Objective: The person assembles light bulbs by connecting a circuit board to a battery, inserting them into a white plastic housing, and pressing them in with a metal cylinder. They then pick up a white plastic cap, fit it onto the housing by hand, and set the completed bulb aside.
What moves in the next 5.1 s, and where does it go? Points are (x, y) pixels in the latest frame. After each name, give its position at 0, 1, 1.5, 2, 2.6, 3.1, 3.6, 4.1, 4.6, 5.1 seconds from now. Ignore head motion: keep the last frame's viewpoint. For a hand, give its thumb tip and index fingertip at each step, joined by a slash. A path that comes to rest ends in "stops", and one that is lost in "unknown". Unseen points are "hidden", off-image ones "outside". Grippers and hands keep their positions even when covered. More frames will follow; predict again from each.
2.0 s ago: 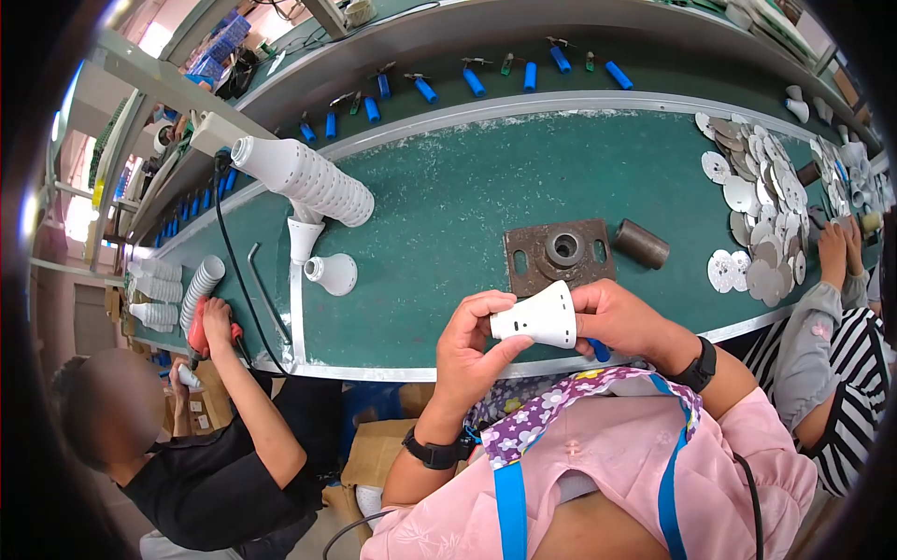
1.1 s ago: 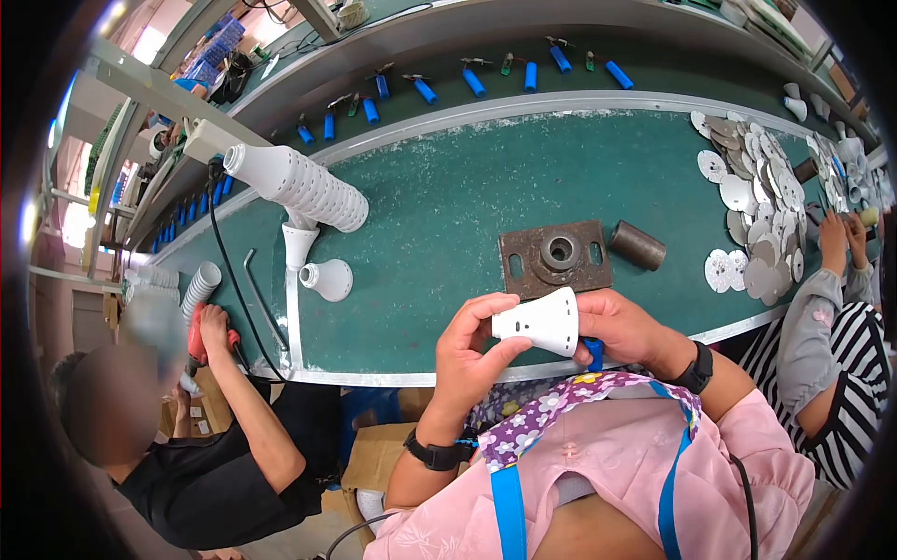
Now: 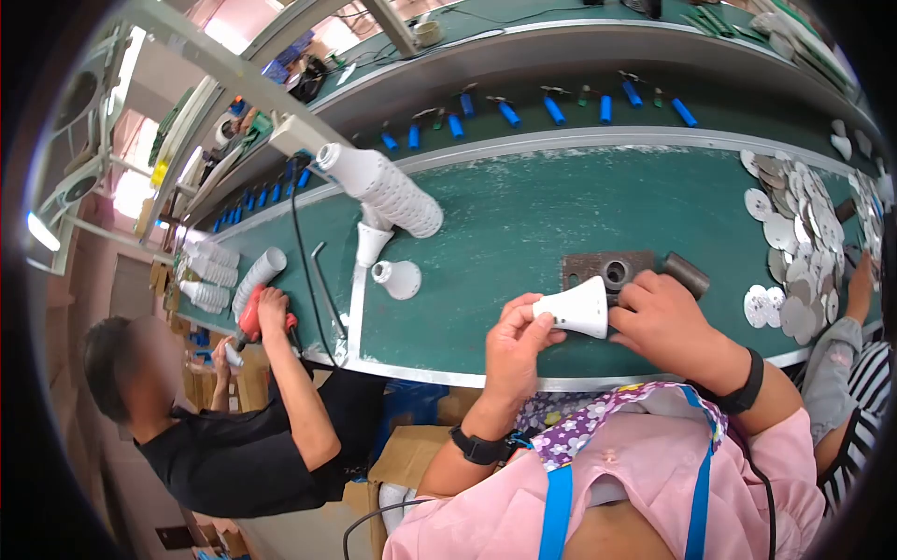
white plastic bulb housing: (576, 308) (582, 296) (615, 275) (607, 271) (604, 290) (616, 275) (623, 259) stops
dark metal cylinder: (685, 274) (685, 274) hidden hidden hidden hidden (680, 266) (655, 227) (631, 247) (660, 222)
blue battery with circuit board: hidden (613, 298) (629, 268) (613, 264) hidden hidden (621, 261) stops
left hand: (547, 316)/(556, 313) (547, 300)/(563, 295) (610, 282)/(606, 247) (621, 286)/(615, 261) (619, 296)/(612, 255) (614, 267)/(619, 240) (617, 261)/(620, 238) (617, 260)/(621, 234) (615, 268)/(619, 236) (607, 269)/(620, 239)
right hand: (621, 336)/(621, 322) (614, 310)/(613, 294) (634, 271)/(637, 254) (633, 262)/(627, 247) (627, 266)/(622, 249) (631, 272)/(620, 246) (679, 286)/(684, 241) (659, 248)/(635, 190) (652, 265)/(620, 224) (667, 249)/(646, 194)

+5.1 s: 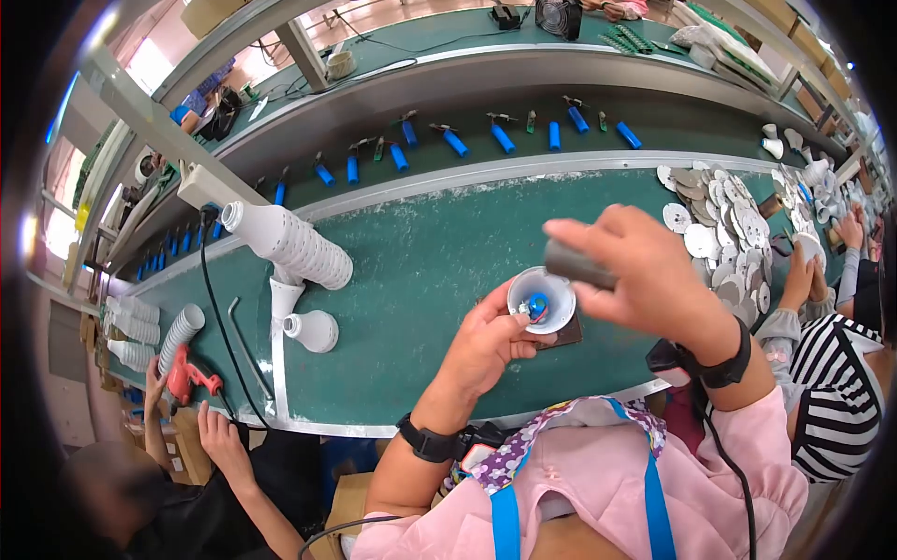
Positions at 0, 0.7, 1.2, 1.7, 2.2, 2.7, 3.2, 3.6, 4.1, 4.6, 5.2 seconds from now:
white plastic bulb housing: (540, 300) (555, 281) (656, 230) hidden hidden hidden hidden hidden hidden hidden hidden
white plastic bulb housing: (306, 329) (306, 329) (306, 329) (306, 329) (306, 329) (306, 329) (306, 329) (329, 315) (359, 344) (495, 383) (504, 384)
white plastic bulb housing: (325, 332) (325, 332) (325, 332) (325, 332) (325, 332) (325, 332) (325, 332) (353, 314) (483, 269) stops
dark metal cylinder: (577, 265) (598, 291) (606, 303) stops
blue battery with circuit board: (535, 304) (553, 283) (642, 249) hidden hidden hidden hidden hidden hidden hidden hidden
blue battery with circuit board: (577, 119) (577, 119) (577, 119) (584, 100) (539, 211) (466, 391) (468, 406) (496, 385) (498, 376) (554, 416) (560, 415)
left hand: (526, 315)/(536, 280) (437, 321)/(436, 307) (444, 325)/(443, 312) (445, 333)/(444, 318) (461, 263)/(450, 239) (458, 400)/(462, 383) (445, 397)/(446, 379) (324, 314)/(294, 302) (359, 361)/(341, 342) (487, 415)/(469, 380) (494, 416)/(479, 384)
right hand: (587, 291)/(562, 241) (545, 306)/(548, 237) (654, 205)/(673, 175) (584, 118)/(592, 109) (546, 218)/(528, 198) (494, 379)/(482, 368) (490, 394)/(482, 384) (519, 375)/(514, 368) (518, 363)/(513, 363) (505, 380)/(498, 390) (518, 371)/(511, 387)

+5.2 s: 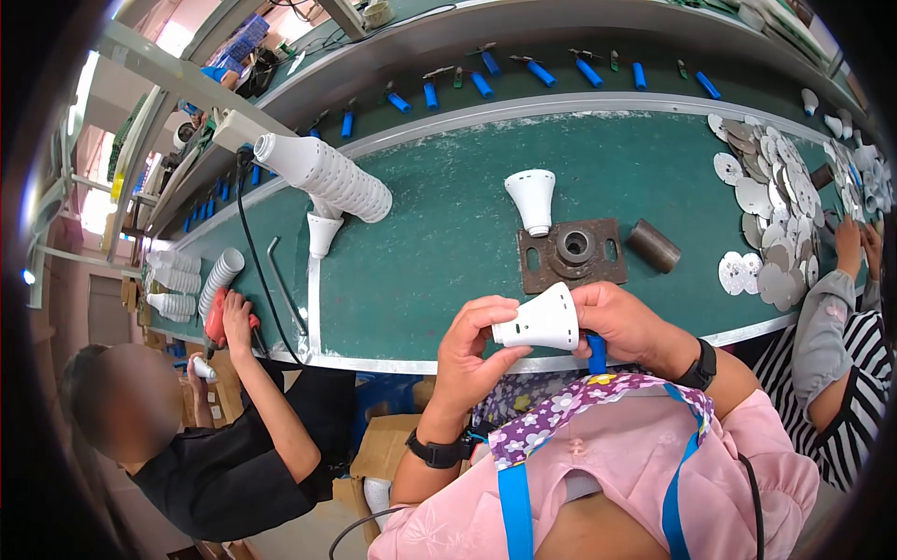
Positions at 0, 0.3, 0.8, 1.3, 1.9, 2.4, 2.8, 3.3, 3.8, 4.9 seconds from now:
white plastic bulb housing: (541, 321) (544, 323) (546, 323) (539, 316) (514, 284) (530, 266) (529, 254) (565, 252) (573, 245) (582, 235)
blue battery with circuit board: (596, 353) (603, 354) (603, 352) (601, 354) (575, 308) (591, 252) (562, 256) (593, 259) (584, 241) (580, 237)
left hand: (527, 353)/(512, 315) (531, 355)/(515, 314) (532, 356)/(520, 314) (509, 332)/(504, 307) (483, 298)/(490, 287) (490, 285)/(501, 279) (494, 278)/(508, 266) (531, 264)/(540, 253) (581, 257)/(573, 229) (580, 233)/(580, 204)
right hand: (556, 305)/(548, 323) (558, 314)/(549, 333) (566, 305)/(552, 326) (559, 322)/(543, 320) (571, 321)/(574, 303) (598, 293)/(599, 281) (579, 280)/(576, 262) (601, 265)/(596, 247) (609, 241)/(595, 228) (647, 260)/(648, 216)

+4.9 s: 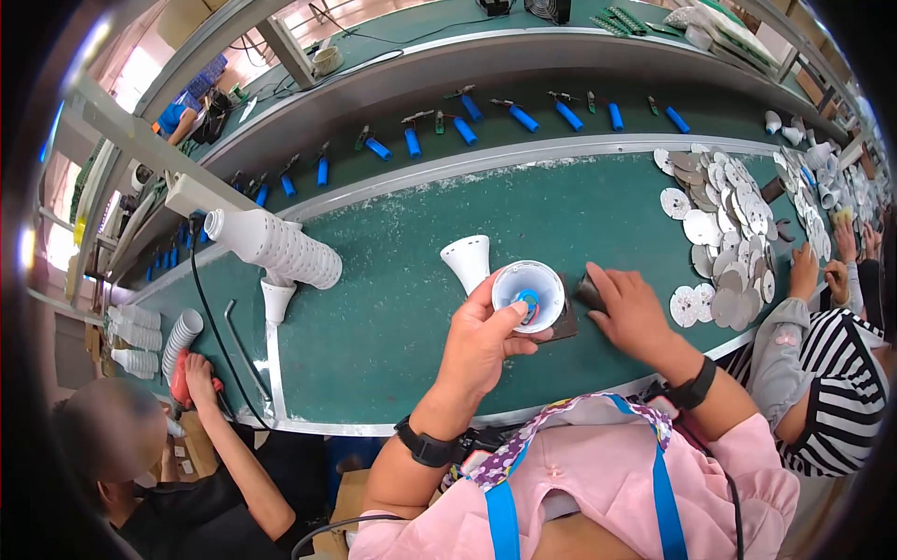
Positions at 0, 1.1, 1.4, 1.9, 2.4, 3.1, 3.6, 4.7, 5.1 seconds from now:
white plastic bulb housing: (528, 295) (531, 296) (529, 296) (531, 292) (540, 275) hidden hidden hidden hidden
white plastic bulb housing: (468, 262) (468, 262) (468, 262) (468, 262) (483, 257) (499, 263) (490, 250) (441, 248) (484, 266)
dark metal cylinder: (590, 293) (533, 297) (524, 295) (606, 275) (615, 271) (628, 266) stops
blue battery with circuit board: (526, 301) (527, 306) (527, 312) (526, 301) (542, 279) hidden hidden hidden hidden
blue battery with circuit board: (569, 115) (569, 115) (569, 115) (569, 115) (569, 115) (569, 115) (557, 125) (604, 354) (633, 345)
left hand: (524, 303)/(524, 271) (505, 310)/(524, 280) (505, 308)/(525, 284) (455, 290)/(445, 267) (491, 267)/(451, 238) (506, 282)/(476, 238) (485, 263)/(461, 233) (468, 285)/(433, 256) (473, 293)/(462, 251)
right hand: (595, 310)/(594, 269) (559, 298)/(515, 262) (550, 306)/(509, 269) (603, 291)/(602, 243) (541, 298)/(545, 223) (595, 140)/(604, 114) (556, 133)/(551, 120) (561, 325)/(548, 327) (585, 299)/(573, 296)

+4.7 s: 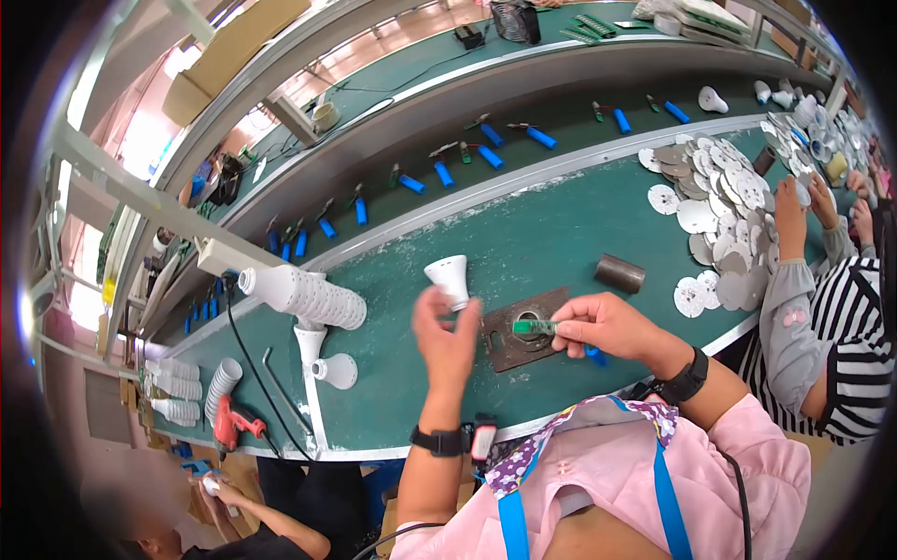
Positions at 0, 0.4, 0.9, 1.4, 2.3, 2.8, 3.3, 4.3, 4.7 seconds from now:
white plastic bulb housing: (448, 280) (487, 290) (531, 361) (535, 364) (517, 348) (497, 338) (499, 330) (521, 311) (514, 330)
blue battery with circuit board: (591, 351) (614, 340) (582, 382) (587, 391) (559, 369) (544, 357) (538, 331) (525, 322) (525, 321)
left hand: (477, 310)/(443, 288) (482, 316)/(467, 280) (526, 382)/(515, 343) (530, 386)/(517, 349) (486, 367)/(476, 353) (462, 355)/(467, 341) (466, 351)/(477, 341) (535, 334)/(524, 306) (532, 335)/(524, 321)
right hand: (560, 333)/(552, 337) (579, 306)/(570, 306) (540, 363)/(529, 365) (551, 360)/(538, 370) (537, 369)/(522, 355) (548, 363)/(553, 347) (548, 344)/(550, 335) (542, 315)/(533, 305) (537, 322)/(524, 310)

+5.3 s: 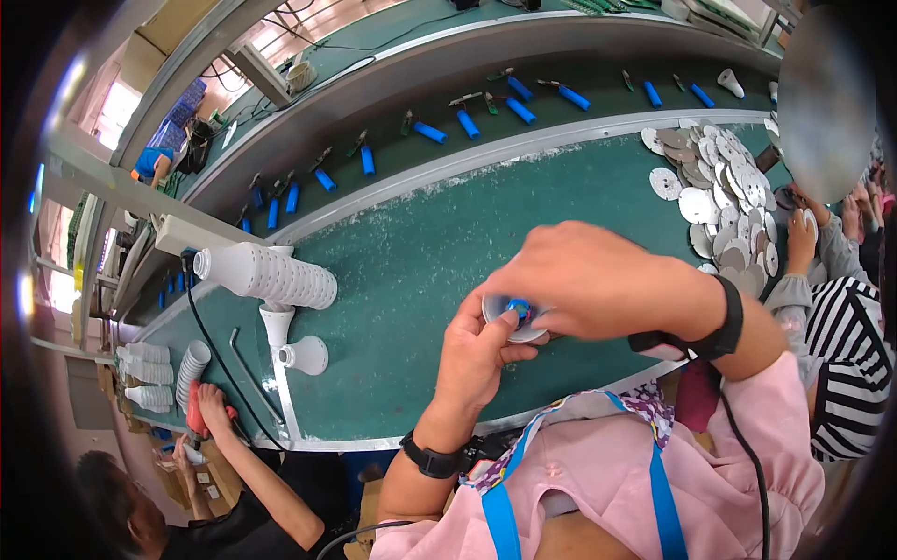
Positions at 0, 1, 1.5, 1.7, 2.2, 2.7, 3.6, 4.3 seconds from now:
dark metal cylinder: hidden (549, 279) (527, 292) (520, 301) (529, 285) (585, 287) (598, 278) (598, 278)
blue battery with circuit board: (519, 309) (524, 305) (520, 311) (522, 318) (523, 310) (652, 196) stops
blue battery with circuit board: (520, 111) (520, 111) (520, 111) (520, 111) (520, 111) (520, 111) (520, 111) (564, 132)
left hand: (512, 309)/(513, 282) (516, 310)/(512, 279) (499, 317)/(515, 283) (499, 317)/(516, 283) (498, 317)/(515, 285) (434, 317)/(419, 299) (440, 320)/(432, 303) (434, 315)/(419, 289)
right hand: (545, 307)/(524, 279) (552, 303)/(509, 266) (541, 310)/(496, 278) (544, 318)/(495, 282) (545, 307)/(505, 266) (572, 306)/(563, 247) (632, 140)/(643, 110) (560, 136)/(561, 140)

